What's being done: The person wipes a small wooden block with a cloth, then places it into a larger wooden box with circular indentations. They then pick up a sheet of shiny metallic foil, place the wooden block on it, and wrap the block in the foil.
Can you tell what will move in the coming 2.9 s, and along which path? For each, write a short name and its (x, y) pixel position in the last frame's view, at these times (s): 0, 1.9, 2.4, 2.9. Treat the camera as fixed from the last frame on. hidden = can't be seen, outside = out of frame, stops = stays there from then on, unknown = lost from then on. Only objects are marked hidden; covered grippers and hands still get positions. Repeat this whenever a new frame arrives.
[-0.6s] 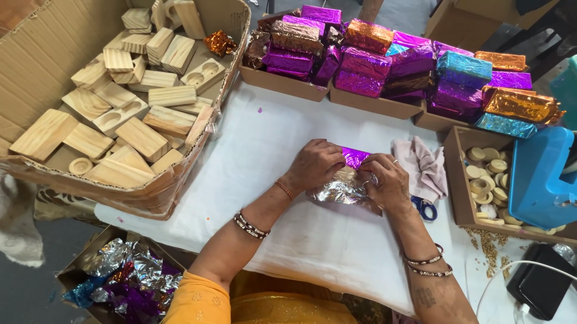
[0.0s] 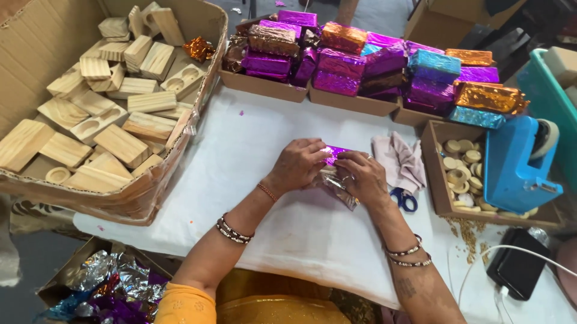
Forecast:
purple and silver foil sheet: (337, 176) (324, 172) stops

